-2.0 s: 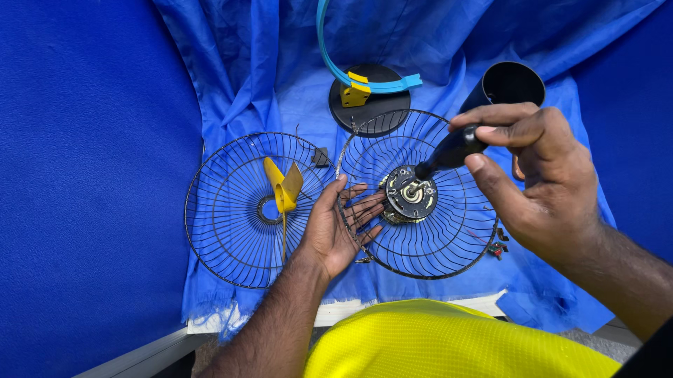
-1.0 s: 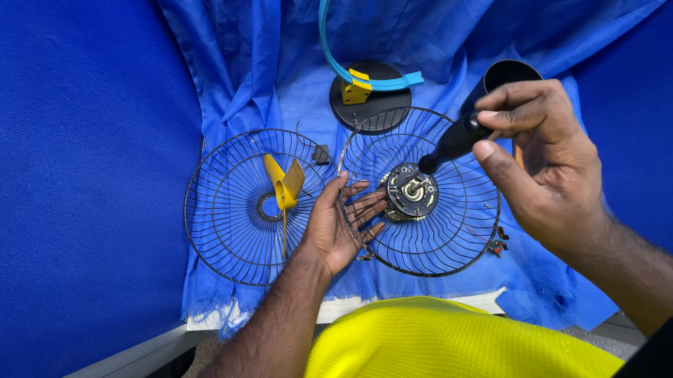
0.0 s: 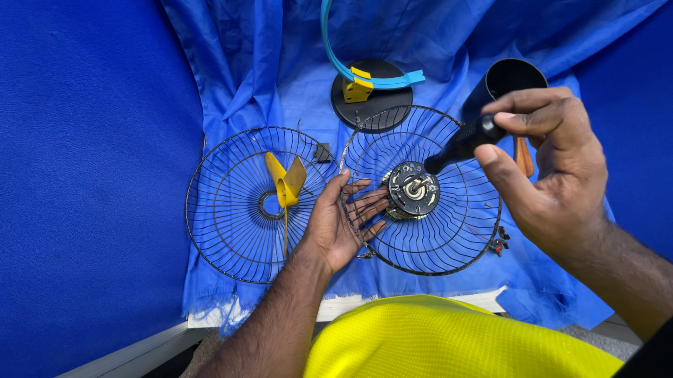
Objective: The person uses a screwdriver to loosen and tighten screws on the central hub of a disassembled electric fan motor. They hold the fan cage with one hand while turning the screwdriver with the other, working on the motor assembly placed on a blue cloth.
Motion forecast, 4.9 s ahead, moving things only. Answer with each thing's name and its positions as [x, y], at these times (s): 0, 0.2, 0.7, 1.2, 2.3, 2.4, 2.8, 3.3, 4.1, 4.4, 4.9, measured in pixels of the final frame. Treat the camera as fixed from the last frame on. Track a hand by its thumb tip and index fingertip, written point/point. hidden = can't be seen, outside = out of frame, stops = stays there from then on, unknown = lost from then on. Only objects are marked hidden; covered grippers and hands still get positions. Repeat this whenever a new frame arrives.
black-handled screwdriver: [451, 151] [451, 154] [448, 153] [445, 151] [442, 157] [441, 156] [441, 157] [439, 156] [441, 160] [460, 156] [488, 172]
black wire fan cage with motor: [413, 190] [413, 190] [413, 190] [412, 190] [414, 191] [413, 189] [414, 190] [415, 191] [413, 190] [414, 189] [395, 178]
left hand: [344, 169]/[369, 182] [344, 168]/[369, 182] [345, 170]/[369, 183] [344, 169]/[368, 183] [344, 172]/[368, 183] [344, 170]/[368, 183] [345, 170]/[370, 182] [347, 170]/[370, 184] [343, 170]/[368, 183] [346, 167]/[368, 181] [363, 134]/[361, 152]
right hand: [479, 151]/[507, 129] [476, 151]/[505, 129] [467, 152]/[496, 124] [476, 158]/[493, 132] [459, 157]/[486, 130] [474, 163]/[493, 139] [474, 171]/[497, 143] [455, 160]/[480, 138] [458, 164]/[494, 143] [482, 156]/[528, 133] [529, 182]/[544, 157]

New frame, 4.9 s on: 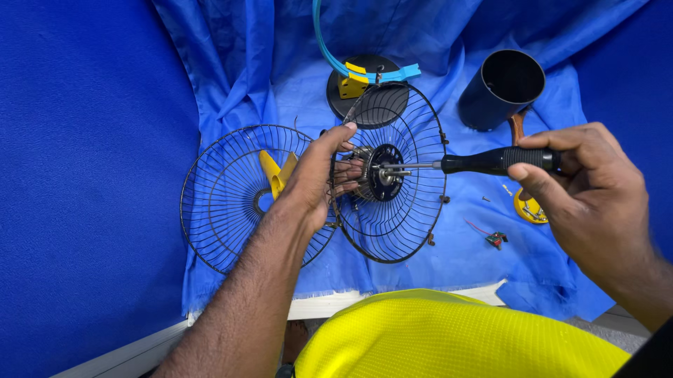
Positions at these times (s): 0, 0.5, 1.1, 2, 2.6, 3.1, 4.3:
black-handled screwdriver: [473, 163] [499, 175] [482, 185] [479, 186] [489, 189] [490, 187] [502, 181]
black wire fan cage with motor: [384, 173] [394, 160] [388, 164] [386, 164] [394, 162] stops
left hand: [349, 130]/[350, 148] [378, 106]/[375, 127] [373, 123]/[372, 144] [378, 120]/[372, 139] [387, 115]/[378, 135] stops
right hand: [513, 171]/[526, 146] [518, 193]/[529, 165] [503, 203]/[511, 191] [505, 206]/[516, 203] [487, 216]/[511, 187] [500, 218]/[525, 186] [506, 205]/[535, 177]

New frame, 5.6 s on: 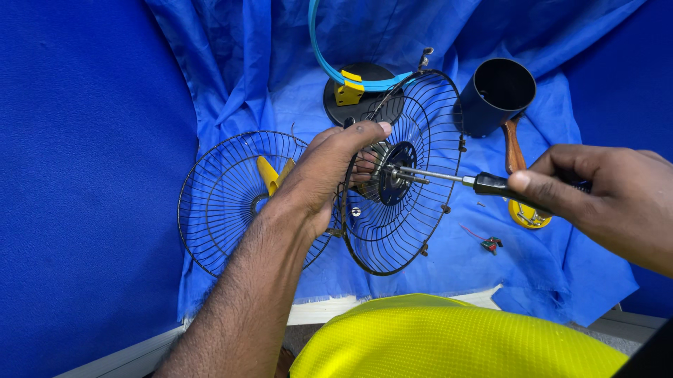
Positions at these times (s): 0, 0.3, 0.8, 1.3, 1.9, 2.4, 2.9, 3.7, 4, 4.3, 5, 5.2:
black-handled screwdriver: [496, 186] [492, 187] [488, 185] [489, 192] [480, 199] [483, 196] [487, 194] [487, 195] [489, 194] [488, 188] [484, 198] [484, 192]
left hand: [385, 128]/[378, 145] [383, 129]/[374, 148] [384, 133]/[375, 150] [388, 136]/[372, 153] [389, 133]/[377, 152] [383, 130]/[369, 147] [386, 132]/[373, 148] [387, 133]/[374, 150] [386, 132]/[376, 147] [387, 133]/[370, 150] [387, 141]/[368, 157] [386, 140]/[369, 156]
right hand: [519, 198]/[542, 197] [519, 208]/[543, 198] [524, 203]/[543, 194] [512, 196]/[522, 194] [492, 225]/[509, 195] [494, 222]/[513, 191] [511, 223]/[527, 205] [505, 227]/[531, 203] [495, 195]/[507, 199] [510, 199]/[534, 204] [514, 225]/[538, 208] [509, 216]/[533, 196]

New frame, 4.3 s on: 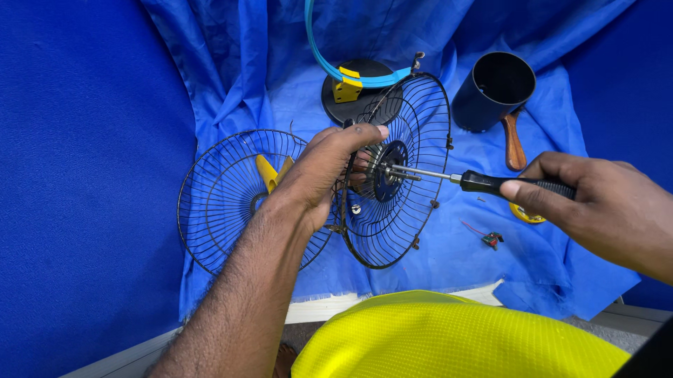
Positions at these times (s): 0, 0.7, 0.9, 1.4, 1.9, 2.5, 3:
black-handled screwdriver: [485, 184] [481, 193] [481, 188] [485, 190] [490, 188] [466, 169] [435, 153]
black wire fan cage with motor: [388, 171] [386, 176] [386, 176] [390, 179] [402, 196] [399, 195] [391, 195]
left hand: [381, 130]/[366, 147] [382, 137]/[364, 154] [381, 137]/[365, 153] [377, 139]/[372, 154] [389, 156]/[381, 166] [358, 156]/[364, 172] [334, 159]/[350, 176]
right hand: [507, 194]/[531, 199] [511, 220]/[536, 202] [506, 212]/[531, 191] [497, 209]/[525, 188] [511, 214]/[533, 169] [477, 185]/[480, 135] [449, 158]/[446, 112]

